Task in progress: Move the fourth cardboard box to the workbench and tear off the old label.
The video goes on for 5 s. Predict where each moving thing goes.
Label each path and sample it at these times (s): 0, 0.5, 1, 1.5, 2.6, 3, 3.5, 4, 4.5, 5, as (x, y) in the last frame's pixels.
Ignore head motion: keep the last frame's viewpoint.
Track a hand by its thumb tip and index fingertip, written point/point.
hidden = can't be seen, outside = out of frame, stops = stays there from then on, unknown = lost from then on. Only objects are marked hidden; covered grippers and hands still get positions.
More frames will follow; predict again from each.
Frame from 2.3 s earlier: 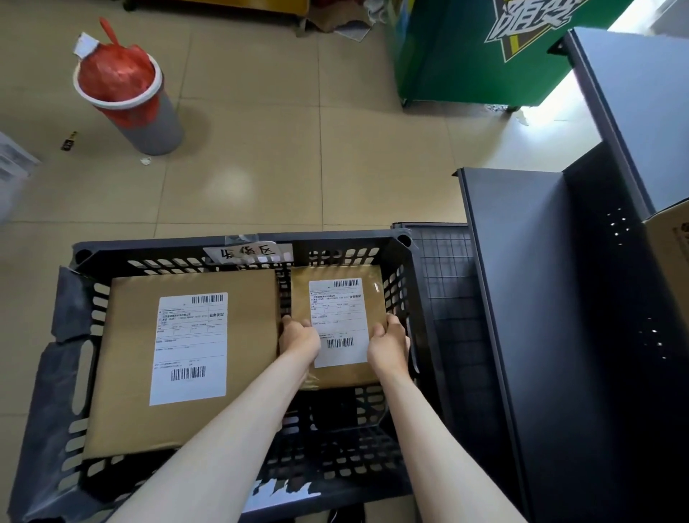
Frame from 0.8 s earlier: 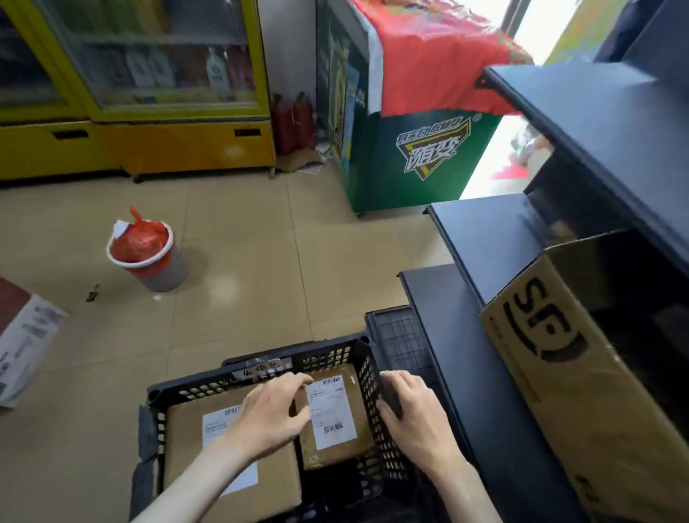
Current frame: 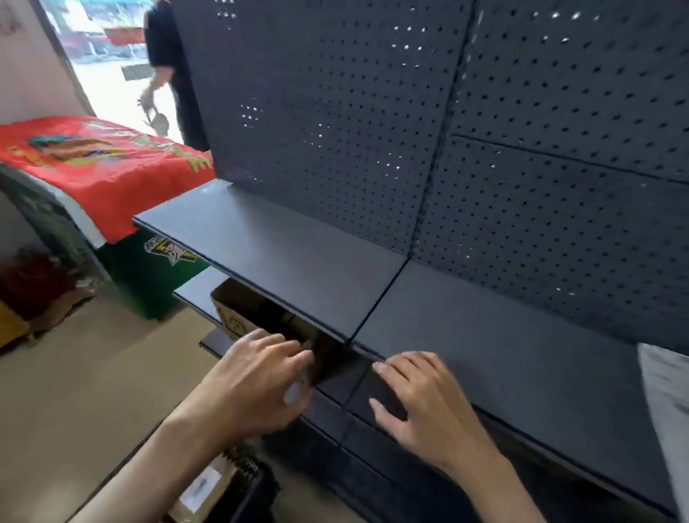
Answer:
square flat cardboard box: hidden outside outside outside outside (668, 321) (559, 340) (555, 346) (563, 345) (572, 345)
left hand: (315, 389)/(304, 374) outside/(687, 429) outside outside outside (646, 310)/(599, 266) (530, 324)/(513, 302) (522, 334)/(506, 309) (543, 344)/(537, 295) (576, 371)/(549, 299)
right hand: (373, 402)/(376, 371) outside outside unknown

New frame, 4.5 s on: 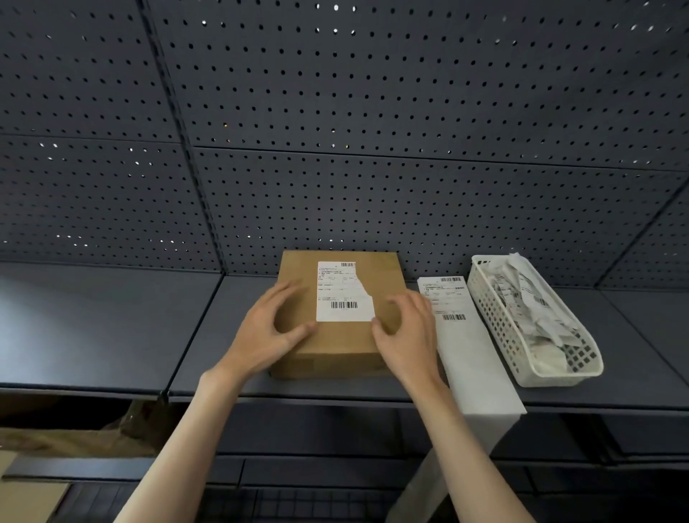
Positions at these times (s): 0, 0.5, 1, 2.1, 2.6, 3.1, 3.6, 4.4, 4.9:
torn old shipping label: (342, 292) (342, 292) (342, 292) (332, 280) (331, 280) (332, 279) (330, 283) (331, 284) (343, 282)
left hand: (316, 322)/(303, 281) (339, 335)/(315, 280) (340, 339)/(319, 279) (340, 339)/(317, 279) (341, 340)/(319, 280) (334, 335)/(316, 282) (339, 338)/(318, 277) (340, 340)/(315, 279) (341, 339)/(310, 281)
right hand: (375, 319)/(384, 300) (321, 320)/(323, 317) (318, 315)/(319, 321) (321, 321)/(326, 326) (322, 311)/(325, 315) (319, 313)/(321, 320) (333, 298)/(331, 305) (341, 291)/(343, 298) (360, 268)/(365, 280)

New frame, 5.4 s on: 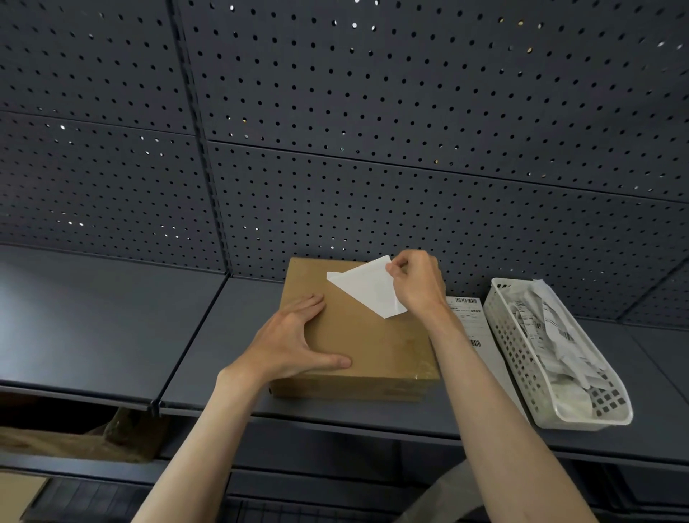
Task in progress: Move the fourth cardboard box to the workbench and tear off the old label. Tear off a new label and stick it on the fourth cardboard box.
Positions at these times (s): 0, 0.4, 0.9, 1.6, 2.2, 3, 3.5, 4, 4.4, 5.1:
torn old shipping label: (371, 286) (378, 279) (432, 231) (573, 336) (582, 347) (615, 343) stops
long white label strip: (500, 377) (500, 377) (500, 377) (500, 377) (500, 377) (500, 377) (500, 377) (500, 377) (584, 412) (579, 414)
left hand: (352, 363)/(323, 294) (352, 364)/(323, 295) (351, 363)/(324, 296) (354, 365)/(330, 293) (357, 368)/(332, 296) (501, 376)/(497, 369) (489, 401)/(481, 400) (495, 401)/(485, 383) (498, 410)/(483, 391) (498, 415)/(482, 400)
right hand: (391, 262)/(391, 269) (406, 255)/(403, 262) (453, 218)/(448, 224) (580, 345)/(583, 345) (545, 367)/(555, 340) (514, 342)/(514, 327) (469, 357)/(461, 340) (457, 355)/(449, 344) (458, 360)/(455, 348) (468, 362)/(463, 358)

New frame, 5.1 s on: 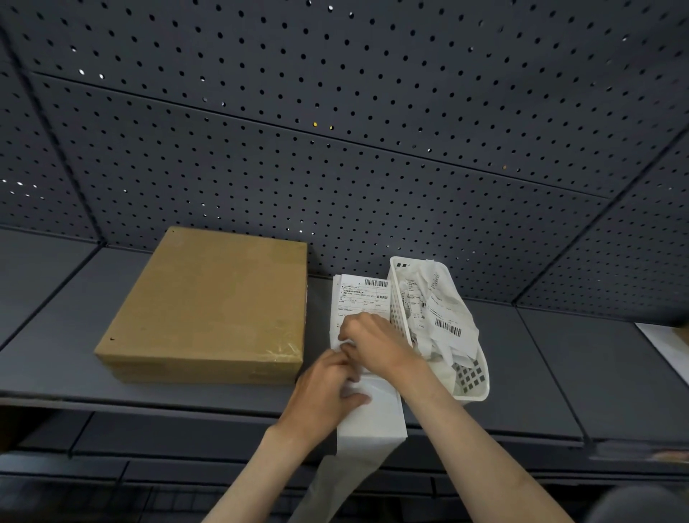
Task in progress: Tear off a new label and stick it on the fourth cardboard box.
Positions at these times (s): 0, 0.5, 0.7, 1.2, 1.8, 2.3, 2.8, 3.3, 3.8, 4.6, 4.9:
whole new shipping label: (364, 299) (362, 294) (362, 292) (360, 292) (361, 292) (372, 297) (402, 285) (444, 259) (485, 237) (332, 244) (274, 237)
long white label strip: (374, 399) (365, 388) (367, 385) (364, 386) (365, 385) (367, 383) (367, 380) (370, 379) (372, 378) (352, 369) (352, 369)
left hand: (369, 395)/(357, 381) (345, 361)/(336, 354) (354, 347)/(342, 339) (353, 336)/(357, 329) (351, 338)/(354, 342) (350, 343)/(354, 346) (349, 349)/(351, 354) (351, 351)/(357, 354) (360, 360)/(350, 339) (308, 270)/(308, 268) (237, 215)/(264, 238)
right hand: (350, 343)/(349, 338) (350, 335)/(343, 331) (353, 329)/(349, 325) (347, 332)/(345, 326) (354, 315)/(350, 317) (390, 286)/(383, 290) (420, 254)/(417, 268) (491, 217)/(509, 235) (534, 195)/(532, 217) (363, 203)/(350, 204) (264, 229)/(262, 238)

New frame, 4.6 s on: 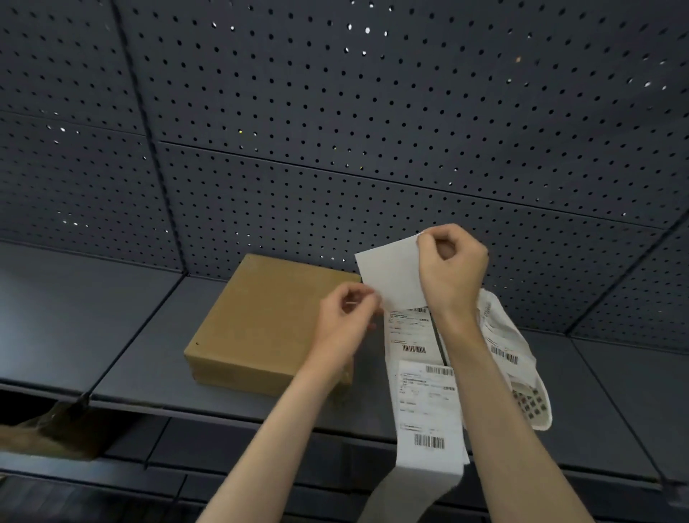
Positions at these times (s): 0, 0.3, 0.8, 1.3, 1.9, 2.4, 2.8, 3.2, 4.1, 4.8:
whole new shipping label: (392, 274) (334, 264) (286, 263) (246, 275) (266, 283) (267, 293) (269, 295) (270, 296) (269, 294) (264, 291)
left hand: (376, 297)/(376, 295) (318, 249)/(338, 269) (282, 255)/(277, 267) (252, 269)/(247, 279) (266, 275)/(265, 288) (263, 281)/(258, 298) (265, 284)/(256, 299) (266, 284)/(258, 299) (272, 284)/(269, 283) (273, 286)/(285, 268)
right hand: (427, 238)/(417, 239) (347, 261)/(344, 269) (288, 325)/(290, 311) (304, 283)/(303, 284) (313, 299)/(317, 295) (319, 306)/(324, 294) (322, 308)/(324, 296) (321, 308)/(321, 299) (304, 296)/(304, 279) (315, 295)/(318, 277)

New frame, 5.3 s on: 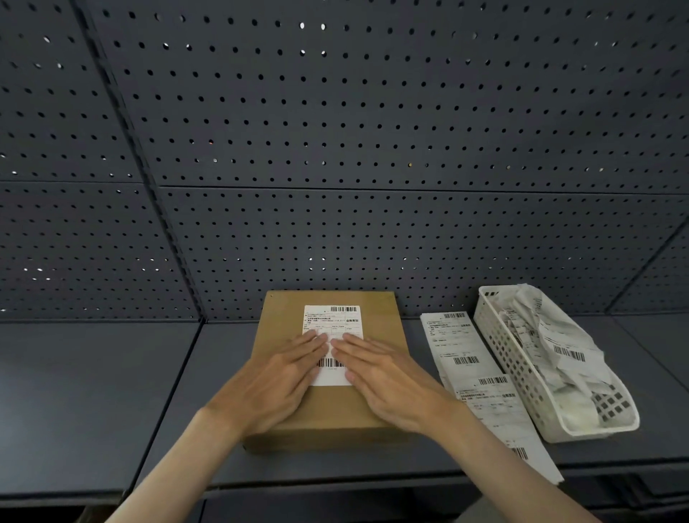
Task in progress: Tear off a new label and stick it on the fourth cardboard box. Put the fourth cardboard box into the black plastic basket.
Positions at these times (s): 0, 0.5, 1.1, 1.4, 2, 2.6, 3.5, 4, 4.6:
square flat cardboard box: (329, 369) (329, 369) (329, 369) (329, 369) (330, 367) (321, 355) outside outside outside
left hand: (318, 366)/(330, 331) (301, 370)/(314, 337) (299, 394)/(312, 364) (288, 390)/(291, 376) (291, 364)/(272, 360) (269, 359)/(248, 348) outside unknown
right hand: (348, 367)/(333, 342) (367, 370)/(354, 340) (376, 391)/(361, 361) (385, 391)/(378, 358) (380, 362)/(393, 353) (378, 351)/(384, 337) outside/(89, 521) outside outside

